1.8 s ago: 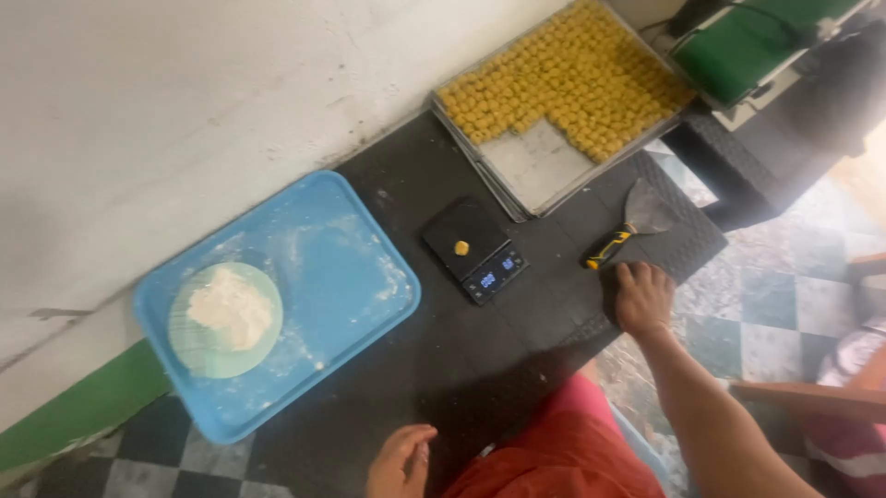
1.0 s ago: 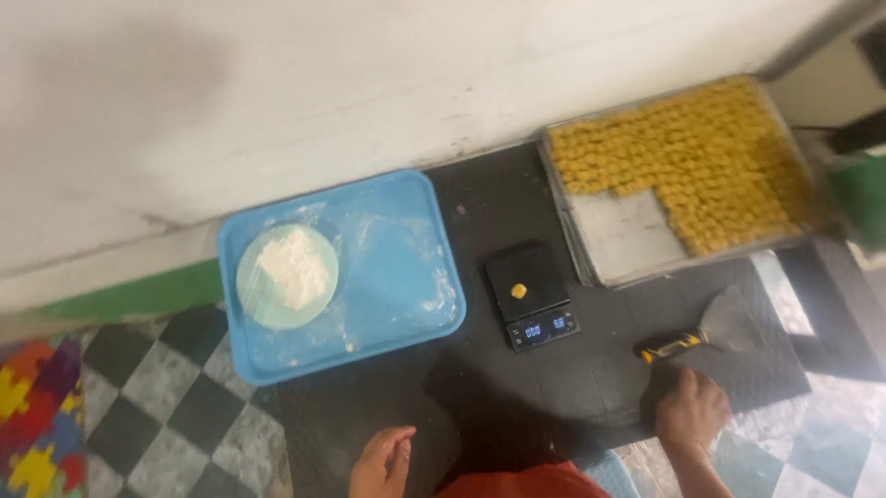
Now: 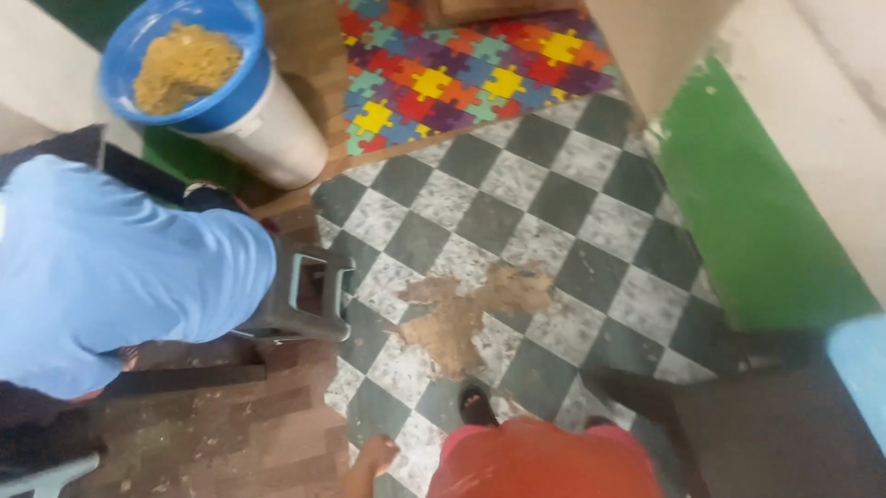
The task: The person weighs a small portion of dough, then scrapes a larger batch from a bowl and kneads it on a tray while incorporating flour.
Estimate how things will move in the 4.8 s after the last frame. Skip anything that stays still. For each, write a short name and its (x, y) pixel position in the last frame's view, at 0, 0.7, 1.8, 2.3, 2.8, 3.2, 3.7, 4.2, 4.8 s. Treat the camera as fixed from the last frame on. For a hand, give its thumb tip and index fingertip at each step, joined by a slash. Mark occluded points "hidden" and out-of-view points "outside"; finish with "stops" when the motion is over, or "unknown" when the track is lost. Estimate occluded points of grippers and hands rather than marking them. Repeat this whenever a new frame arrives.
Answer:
metal scraper with black and yellow handle: hidden (438, 33) outside (128, 5) outside outside outside (177, 1) (192, 4)
left hand: (399, 446)/(397, 448) (380, 305)/(384, 311) (266, 80)/(275, 93) (242, 40)/(263, 67) (225, 16)/(252, 48) (237, 32)/(254, 57) (231, 26)/(248, 54) (248, 42)/(262, 67) (253, 40)/(267, 66)
right hand: (792, 453)/(826, 443) (454, 77)/(450, 69) outside (151, 27)/(152, 30) (179, 44)/(185, 46) (185, 5)/(195, 8) (186, 4)/(189, 9) outside (215, 6)/(220, 13)

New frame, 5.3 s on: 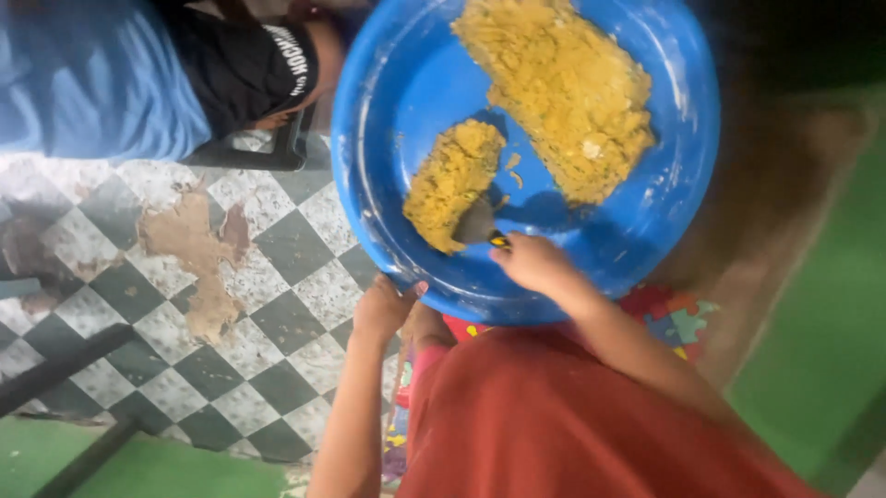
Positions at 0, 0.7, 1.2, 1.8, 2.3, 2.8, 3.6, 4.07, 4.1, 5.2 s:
metal scraper with black and yellow handle: (482, 228) (531, 233) (568, 237) (541, 244) (562, 335) outside outside outside outside outside
portion of yellow dough: (450, 187) (465, 186) (478, 202) (498, 225) (512, 285) outside outside outside outside outside
left hand: (416, 285)/(384, 290) (476, 213)/(422, 168) (473, 193)/(452, 185) (507, 229)/(481, 199) (466, 259)/(493, 236) outside outside outside outside outside
right hand: (492, 250)/(507, 251) (464, 180)/(471, 183) (595, 259)/(601, 246) (545, 263)/(545, 240) (566, 368)/(582, 333) outside outside outside outside outside

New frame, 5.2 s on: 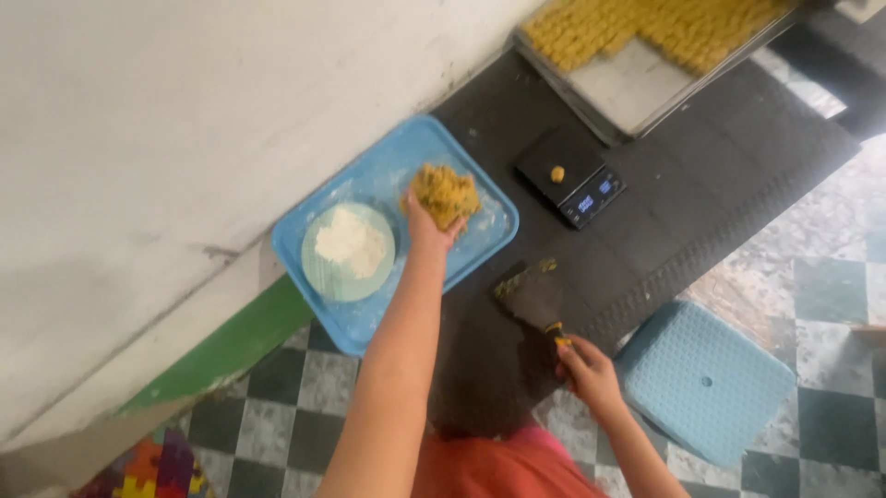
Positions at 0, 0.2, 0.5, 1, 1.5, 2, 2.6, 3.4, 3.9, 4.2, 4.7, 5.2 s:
metal scraper with black and yellow handle: (541, 307) (555, 288) (529, 261) (503, 279) (460, 280) (476, 285) (481, 267) (493, 273) (483, 270) (487, 269) (495, 265) (484, 258)
portion of yellow dough: (443, 195) (439, 198) (439, 198) (438, 200) (452, 257) (459, 258) stops
light blue plastic tray: (395, 232) (395, 232) (393, 228) (390, 233) (412, 288) stops
left hand: (405, 189)/(424, 205) (419, 210)/(407, 230) (460, 301)/(453, 296) (433, 298)/(433, 299) (459, 360)/(461, 359) (397, 317)/(371, 287) (431, 279)/(429, 262) (442, 248)/(446, 230) (435, 243)/(441, 222) (436, 242)/(444, 222) (433, 242)/(444, 223) (443, 268)/(435, 247)
right hand: (563, 347)/(557, 337) (571, 329)/(574, 321) (547, 301)/(550, 290) (507, 338)/(526, 319) (481, 325)/(492, 294) (512, 322)/(509, 291) (529, 281)/(516, 263) (536, 293)/(526, 270) (531, 287)/(522, 290) (536, 289)/(528, 288) (542, 293)/(538, 286) (520, 293)/(518, 268)

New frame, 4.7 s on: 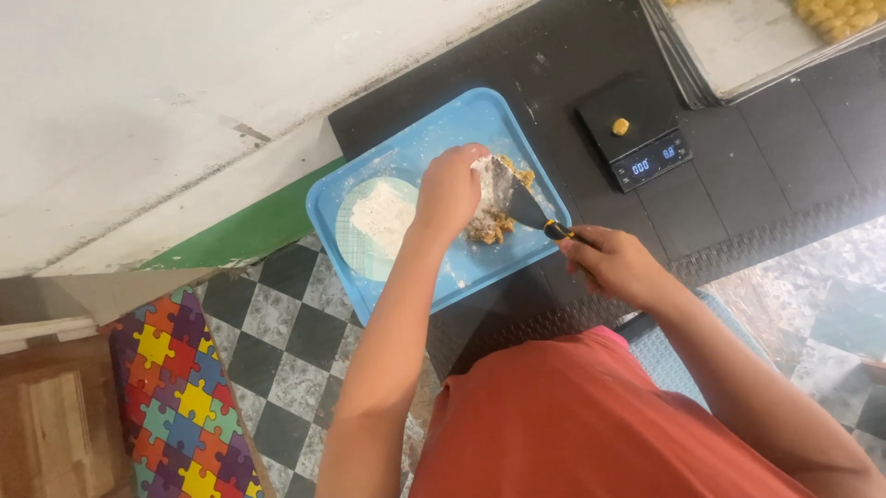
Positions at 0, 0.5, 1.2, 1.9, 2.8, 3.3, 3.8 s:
metal scraper with black and yellow handle: (529, 209) (518, 200) (515, 199) (519, 216) (507, 190) (504, 219) (521, 231)
left hand: (470, 170)/(487, 152) (472, 201)/(470, 177) (493, 172)/(463, 133) (516, 178)/(497, 140) (460, 193)/(459, 177) (466, 231)/(456, 220) (499, 210)/(477, 201)
right hand: (570, 247)/(567, 241) (546, 243)/(550, 218) (542, 234)/(535, 231) (527, 238)/(522, 237) (543, 234)/(542, 226) (549, 259)/(542, 219) (575, 268)/(562, 243)

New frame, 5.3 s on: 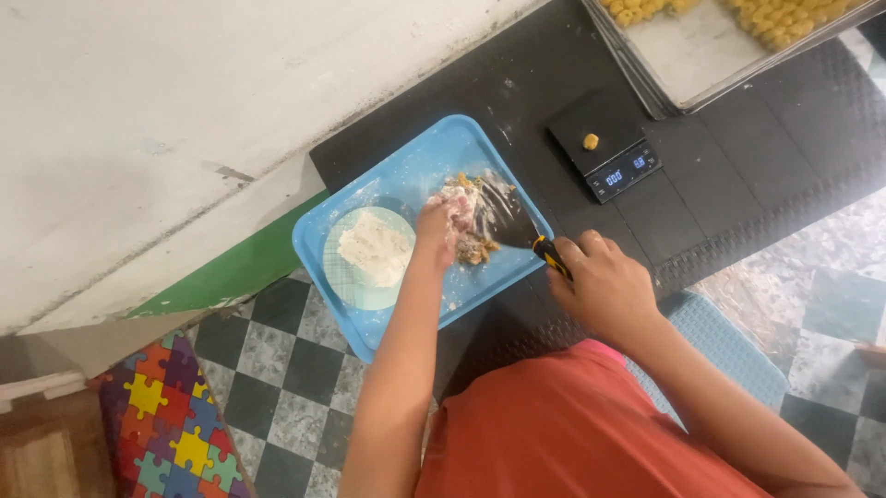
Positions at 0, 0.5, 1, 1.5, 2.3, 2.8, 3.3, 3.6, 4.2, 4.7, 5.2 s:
metal scraper with black and yellow handle: (516, 225) (479, 278) (473, 268) (471, 246) (466, 241) (470, 258) (472, 227) (458, 238) (493, 219) (476, 204) (502, 249)
left hand: (457, 198)/(456, 194) (410, 211)/(443, 200) (401, 218)/(430, 197) (407, 218)/(438, 199) (366, 232)/(414, 194) (390, 215)/(409, 203) (396, 230)/(431, 220) (377, 237)/(422, 209) (442, 232)/(451, 235) (517, 249)/(497, 200) (505, 247)/(495, 202)
right hand: (551, 278)/(561, 249) (543, 328)/(527, 305) (542, 317)/(524, 296) (525, 298)/(517, 279) (522, 289)/(509, 266) (540, 302)/(525, 276) (526, 268)/(511, 237) (515, 282)/(499, 253) (519, 273)/(523, 238) (499, 274)/(505, 256) (505, 295)/(513, 275)

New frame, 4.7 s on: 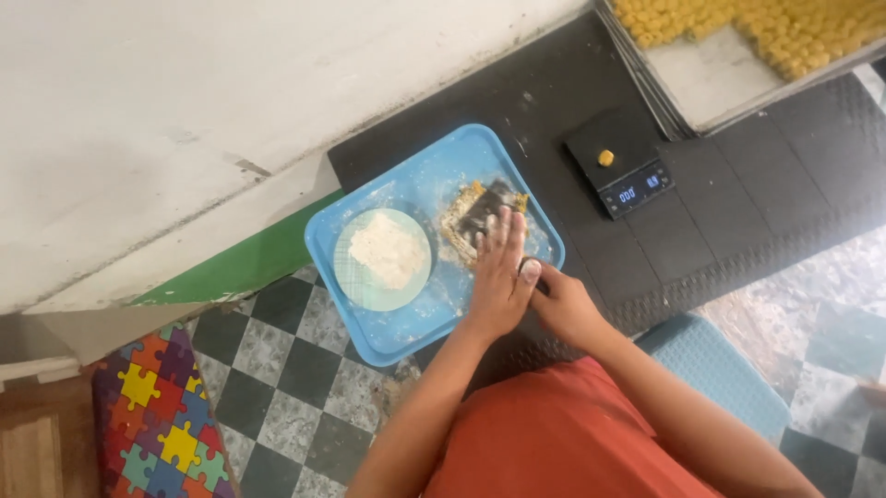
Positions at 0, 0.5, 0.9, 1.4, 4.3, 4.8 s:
metal scraper with black and yellow handle: (496, 216) (518, 262) (559, 206) (520, 244) hidden hidden
left hand: (536, 261)/(518, 212) (520, 260)/(514, 215) (472, 264)/(474, 239) (573, 277)/(558, 225) (484, 240)/(503, 205) (492, 249)/(505, 229)
right hand: (514, 286)/(519, 269) (520, 306)/(527, 288) (579, 268)/(588, 230) (566, 287)/(566, 262) unknown

